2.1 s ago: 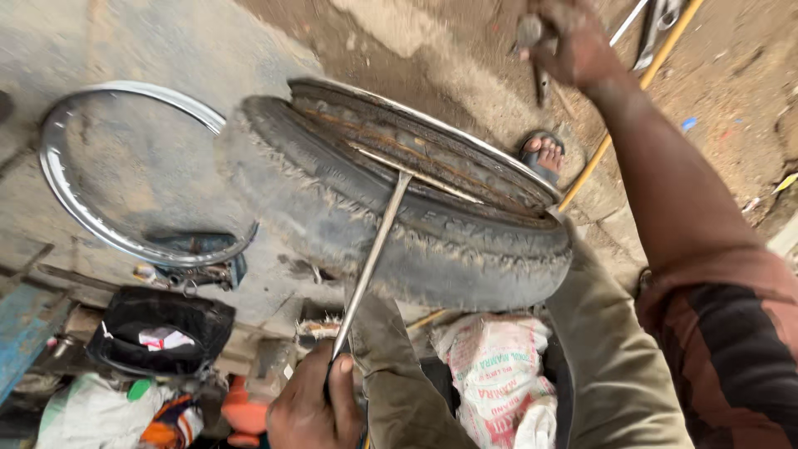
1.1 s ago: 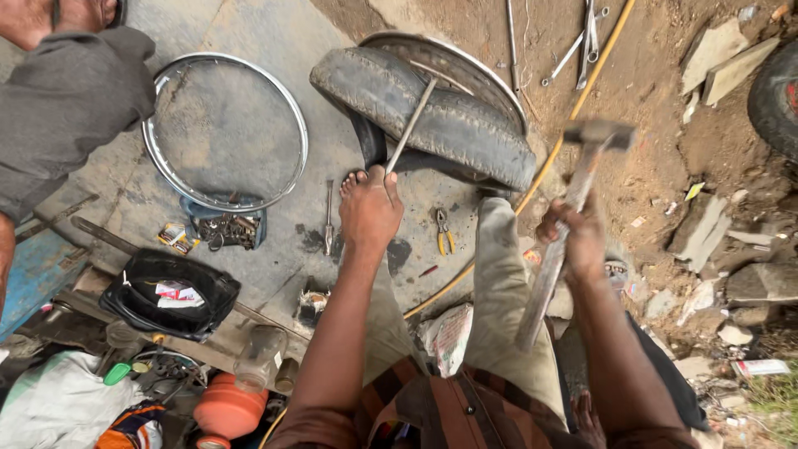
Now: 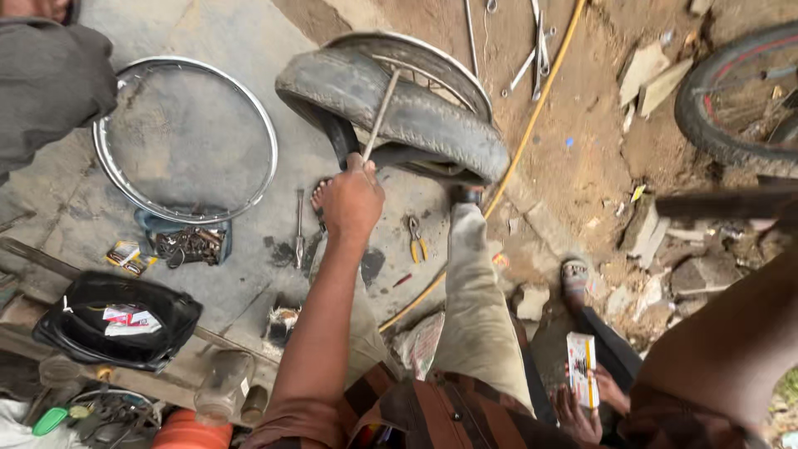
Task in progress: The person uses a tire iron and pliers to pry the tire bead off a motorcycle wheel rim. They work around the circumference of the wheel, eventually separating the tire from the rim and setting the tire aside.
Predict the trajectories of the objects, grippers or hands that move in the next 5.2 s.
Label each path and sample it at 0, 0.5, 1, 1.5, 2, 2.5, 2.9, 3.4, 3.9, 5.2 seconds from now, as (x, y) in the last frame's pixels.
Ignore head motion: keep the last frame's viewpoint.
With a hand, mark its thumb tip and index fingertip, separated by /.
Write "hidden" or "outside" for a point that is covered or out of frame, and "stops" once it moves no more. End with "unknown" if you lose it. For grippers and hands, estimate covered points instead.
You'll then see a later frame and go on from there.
black motorcycle tire: (393, 115) (389, 130) (370, 39) (370, 39) (370, 39) (370, 39) (370, 39) (380, 23) (398, 87) outside
spoked wheel with hub: (418, 75) outside stops
tire iron with blue handle: (379, 120) (374, 111) (346, 154) (375, 273) (424, 263) (443, 232) (407, 240) stops
hammer: (723, 203) (608, 193) (560, 202) (604, 153) (583, 122) stops
left hand: (370, 170)/(358, 175) (371, 185)/(360, 189) (357, 214)/(350, 212) (380, 316)/(365, 318) (435, 309)/(412, 286) (396, 318)/(372, 291) (402, 309)/(377, 287) (403, 292)/(376, 273) (383, 276)/(363, 263) outside/(241, 425)
right hand: (651, 178)/(653, 169) (568, 208)/(579, 200) (555, 197)/(570, 175) (612, 193)/(604, 184) (453, 253)/(443, 240) (434, 258)/(450, 230) (416, 152)/(416, 109) (430, 105)/(421, 77) (432, 199)/(446, 139) outside

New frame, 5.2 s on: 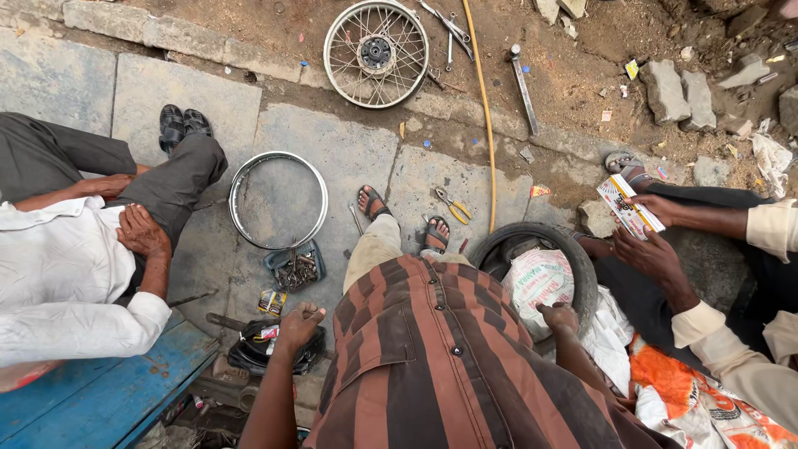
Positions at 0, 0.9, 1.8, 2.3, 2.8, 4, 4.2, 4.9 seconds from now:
black motorcycle tire: (530, 284) (512, 214) stops
spoked wheel with hub: (377, 54) (377, 54) (377, 54) hidden hidden (377, 81) (367, 83) (378, 102)
left hand: (327, 310)/(316, 308) (295, 266)/(290, 267) (313, 206)/(308, 208) (369, 176)/(367, 175) (383, 66)/(382, 54) (400, 141)/(401, 133) (398, 146)/(396, 134) (404, 160)/(396, 146)
right hand: (531, 291)/(555, 295) (435, 245)/(445, 245) (433, 234)/(440, 238) (454, 208)/(457, 213) (457, 186)/(464, 180) (537, 200)/(536, 198) (530, 202)/(530, 198) (511, 130)/(512, 132)

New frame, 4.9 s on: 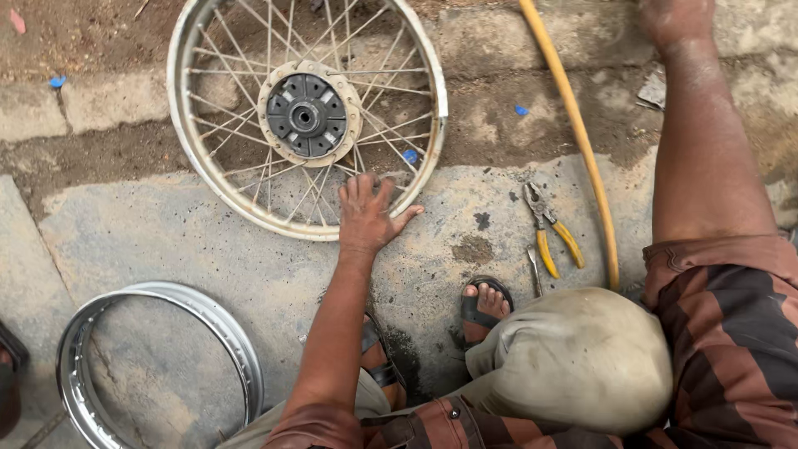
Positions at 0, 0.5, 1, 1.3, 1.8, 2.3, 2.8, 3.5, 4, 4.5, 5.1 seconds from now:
spoked wheel with hub: (307, 112) (312, 121) (312, 121) (312, 121) (312, 121) (312, 121) (312, 121) (312, 121) (312, 121) (312, 121) (339, 72)
hammer: hidden (614, 32) (524, 145) (779, 306) (469, 190) (665, 196) (629, 142) (519, 176) (521, 203) stops
left hand: (422, 211)/(391, 184) (430, 205)/(400, 183) (420, 196)/(397, 171) (423, 190)/(377, 154) (427, 194)/(360, 156) (429, 195)/(360, 159) (429, 193)/(364, 151) (430, 199)/(366, 158) (420, 192)/(378, 163) (409, 200)/(365, 172) (419, 195)/(401, 176)
right hand: outside (601, 65)/(618, 50) (533, 210)/(561, 195) outside (527, 196)/(529, 186) (649, 127)/(700, 122) (566, 176)/(586, 165) (532, 212)/(539, 203) (551, 263)/(560, 250) (456, 227)/(460, 219) (498, 235)/(497, 230)

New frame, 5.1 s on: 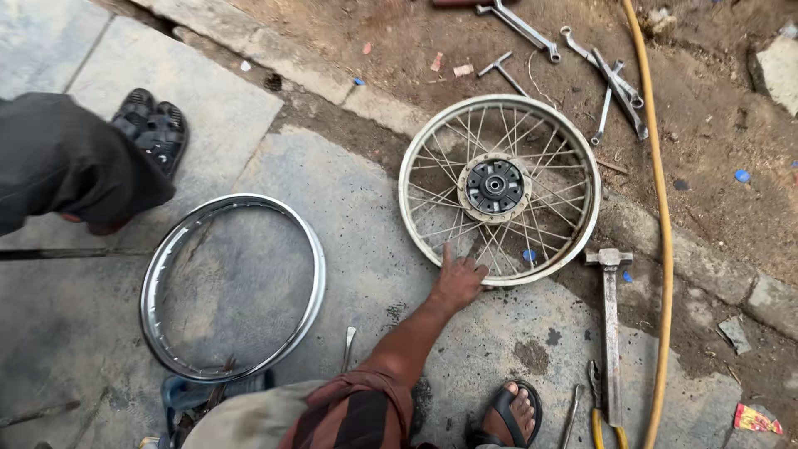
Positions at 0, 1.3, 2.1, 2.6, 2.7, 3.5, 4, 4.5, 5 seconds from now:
spoked wheel with hub: (497, 188) (449, 292) (428, 280) (436, 295) (437, 299) (445, 338) (443, 348) (433, 361) (410, 354)
tire iron with blue handle: (570, 418) (570, 418) (570, 418) (570, 418) (570, 418) (570, 418) (570, 418) (602, 422) (641, 426)
left hand: (489, 289)/(483, 271) (439, 299)/(458, 281) (412, 291)/(418, 267) (402, 296)/(418, 262) (408, 304)/(418, 272) (413, 358)/(428, 343) (433, 360)/(415, 308) (425, 389)/(411, 340) (402, 387)/(403, 333)
right hand: (517, 371)/(517, 369) (459, 397)/(485, 383) outside (485, 425)/(604, 420) (479, 405)/(534, 375) (457, 391)/(459, 351) outside (522, 435)/(528, 428) outside

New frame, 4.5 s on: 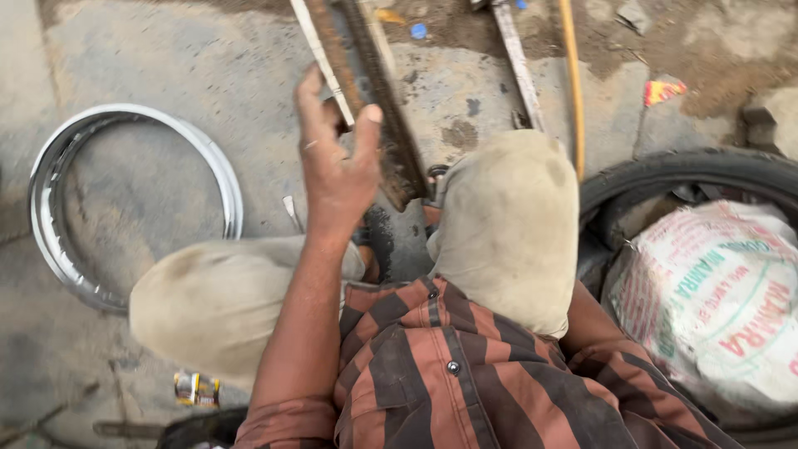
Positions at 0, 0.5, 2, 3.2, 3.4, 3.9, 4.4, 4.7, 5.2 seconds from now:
spoked wheel with hub: (364, 87) (336, 98) (384, 129) (393, 149) (409, 134) (423, 114) (388, 98) (378, 104) (368, 106)
tire iron with blue handle: (554, 109) (583, 77) (595, 262) hidden hidden hidden hidden hidden hidden
left hand: (366, 107)/(320, 59) (342, 119)/(318, 80) (347, 44)/(329, 31) (385, 120)/(373, 113) (394, 129)/(382, 125) (384, 138)/(370, 113) (341, 90)/(329, 69) (334, 81)/(319, 50) (328, 93)/(305, 84)
right hand: (496, 164)/(499, 157) (581, 115)/(583, 99) (517, 216)/(528, 210) (528, 161)/(530, 150) (403, 199)/(400, 187) (405, 214)/(394, 187) (399, 197)/(391, 174) stops

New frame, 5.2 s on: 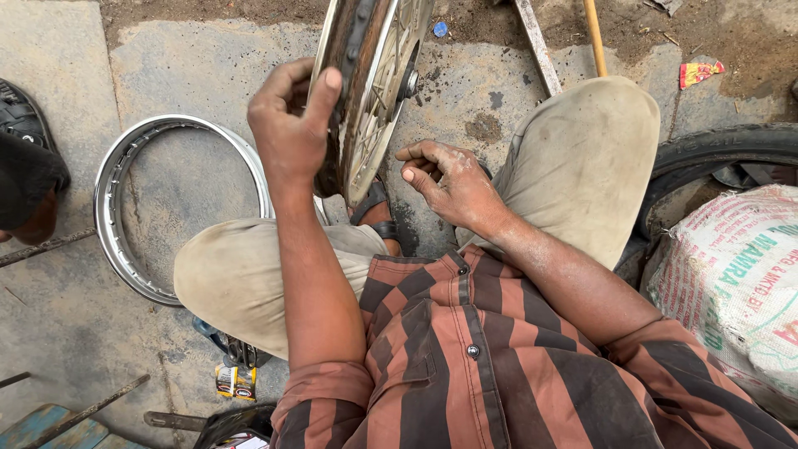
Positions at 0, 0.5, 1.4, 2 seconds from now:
spoked wheel with hub: (374, 85) (333, 34) (339, 49) (339, 49)
left hand: (333, 69)/(317, 63) (298, 63)/(211, 39) (271, 100)/(255, 91) (276, 299)/(262, 272)
right hand: (402, 173)/(401, 157) (420, 175)/(422, 157) (514, 191)/(561, 120) (608, 190)/(620, 127)

